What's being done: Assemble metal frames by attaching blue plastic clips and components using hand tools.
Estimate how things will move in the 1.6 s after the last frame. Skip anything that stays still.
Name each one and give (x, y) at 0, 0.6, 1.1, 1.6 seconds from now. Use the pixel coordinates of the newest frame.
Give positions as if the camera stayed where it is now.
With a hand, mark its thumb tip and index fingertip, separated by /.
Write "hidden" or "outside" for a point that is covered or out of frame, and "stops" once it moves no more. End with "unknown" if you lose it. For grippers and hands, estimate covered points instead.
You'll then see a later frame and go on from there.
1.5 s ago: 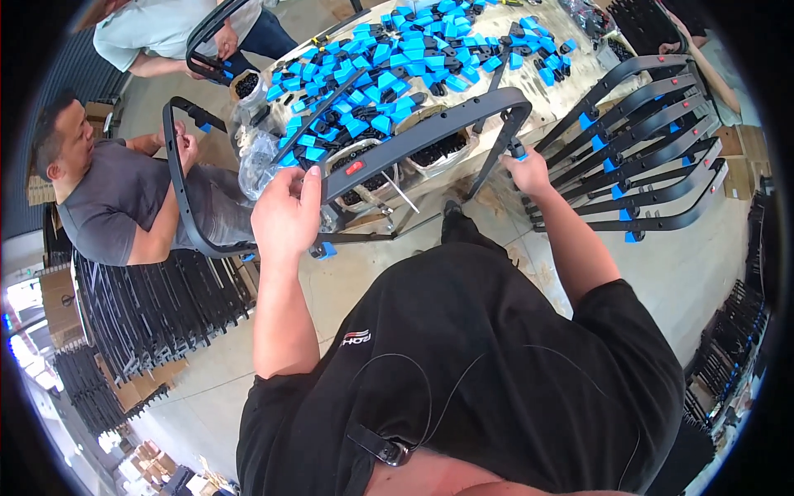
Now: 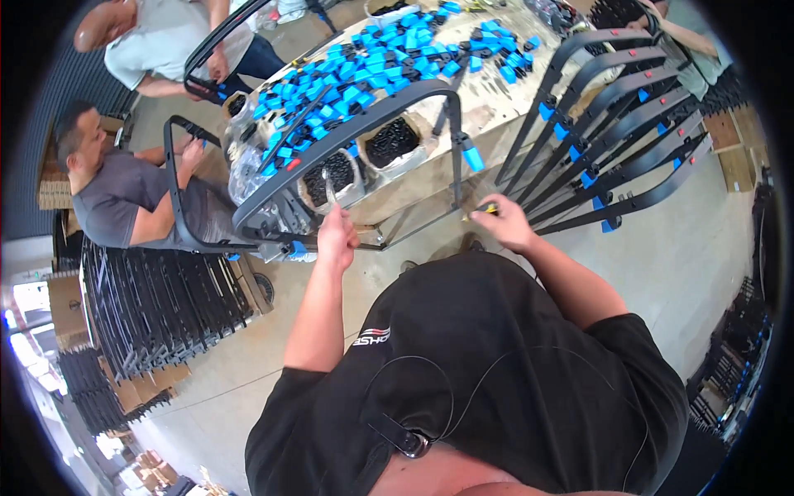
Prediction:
silver ratchet wrench: (331, 196) (518, 231) (481, 202) (463, 178)
yellow and black screwdriver: (485, 210) (489, 191) (495, 164) (489, 130)
left hand: (346, 208)/(352, 214) (522, 235)/(513, 244) (482, 227)/(468, 227) (480, 179)/(480, 184)
right hand: (475, 218)/(480, 211) (485, 190)/(487, 193) (489, 163)/(489, 164) (487, 129)/(485, 129)

